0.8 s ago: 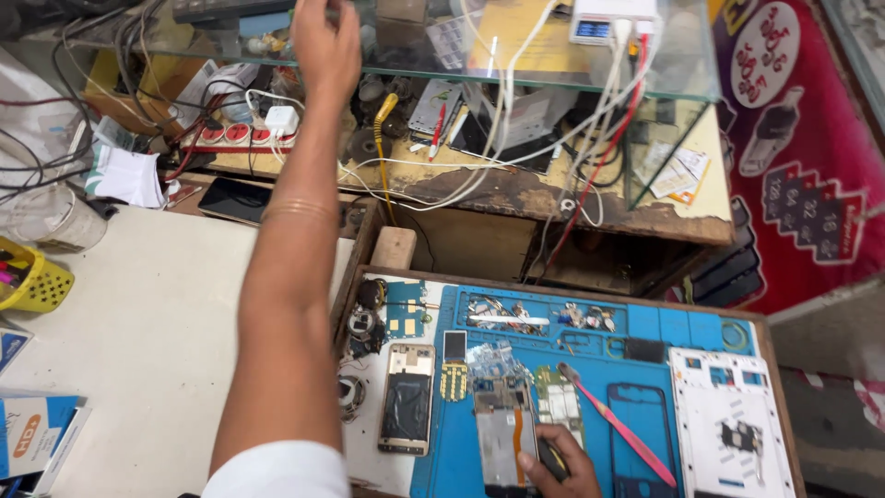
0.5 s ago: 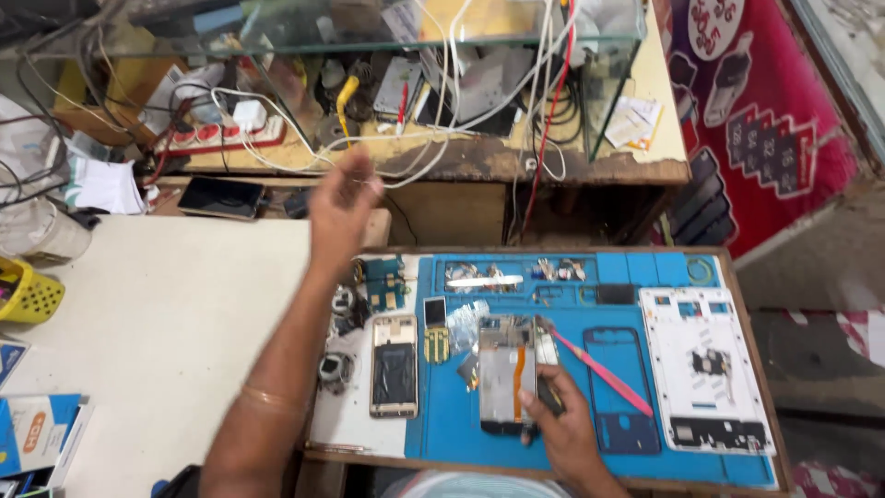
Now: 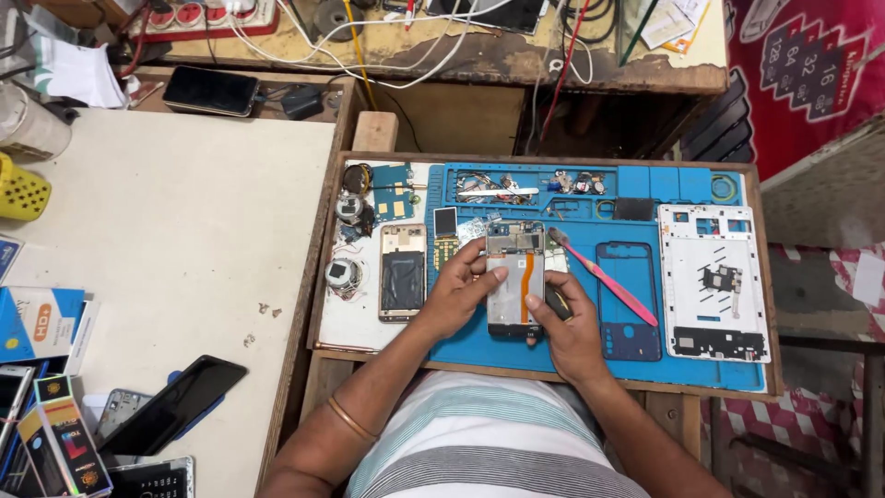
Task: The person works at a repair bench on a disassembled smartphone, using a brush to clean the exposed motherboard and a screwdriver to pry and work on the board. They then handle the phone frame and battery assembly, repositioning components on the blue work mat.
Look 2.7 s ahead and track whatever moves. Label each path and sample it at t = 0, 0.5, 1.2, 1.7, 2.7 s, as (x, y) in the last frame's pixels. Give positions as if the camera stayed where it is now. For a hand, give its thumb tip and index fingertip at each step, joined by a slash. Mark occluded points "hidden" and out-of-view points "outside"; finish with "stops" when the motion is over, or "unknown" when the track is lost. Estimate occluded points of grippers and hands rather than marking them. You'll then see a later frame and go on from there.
disassembled smartphone with orange flex cable: (514, 279) (503, 270) (493, 268) (510, 272) (517, 284)
black and yellow screwdriver: (556, 300) (560, 326) (567, 313) (559, 308) (537, 329)
left hand: (502, 271)/(504, 240) (491, 269)/(491, 239) (476, 253)/(482, 235) (486, 254)/(487, 226) (474, 250)/(516, 234)
right hand: (533, 300)/(536, 278) (534, 319)/(544, 293) (539, 309)/(552, 284) (530, 310)/(536, 286) (525, 332)/(515, 336)

